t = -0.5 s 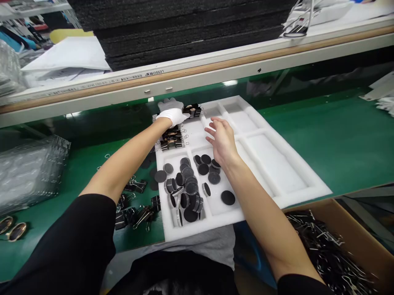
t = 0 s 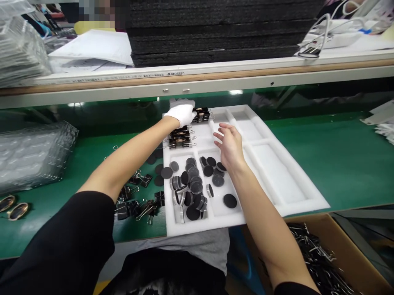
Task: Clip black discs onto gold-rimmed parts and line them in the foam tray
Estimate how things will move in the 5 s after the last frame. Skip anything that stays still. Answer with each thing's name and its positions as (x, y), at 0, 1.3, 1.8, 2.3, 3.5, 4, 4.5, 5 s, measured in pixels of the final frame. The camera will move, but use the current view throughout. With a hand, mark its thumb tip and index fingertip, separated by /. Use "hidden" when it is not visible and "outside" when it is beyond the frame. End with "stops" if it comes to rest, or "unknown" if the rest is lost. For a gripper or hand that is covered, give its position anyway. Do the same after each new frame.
gold-rimmed round part: (18, 211) hidden (86, 175) (95, 169) (167, 153) (166, 152) (160, 166) (160, 161)
gold-rimmed round part: (6, 203) hidden (72, 174) (83, 186) stops
black disc: hidden hidden hidden (194, 144) (177, 155) (178, 154) (169, 167) (171, 163)
black binder clip: hidden hidden hidden hidden hidden hidden (156, 151) (165, 156)
left hand: (196, 114)/(192, 112) (68, 204)/(63, 191) (91, 179)/(84, 163) (102, 175)/(101, 165) (131, 146)/(127, 145) (143, 151)/(140, 153) (153, 144)/(151, 153) (165, 147)/(164, 151)

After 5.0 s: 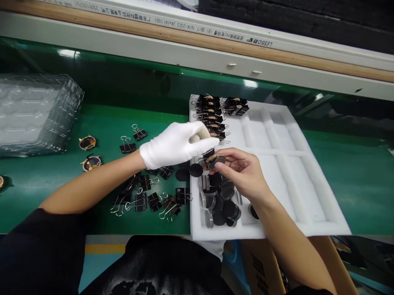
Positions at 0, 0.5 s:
gold-rimmed round part: (215, 163) (227, 153)
black disc: (217, 164) (229, 156)
black binder clip: (209, 153) (219, 145)
left hand: (216, 143)/(204, 146) (214, 160)/(193, 156)
right hand: (214, 164)/(214, 157) (226, 156)/(226, 149)

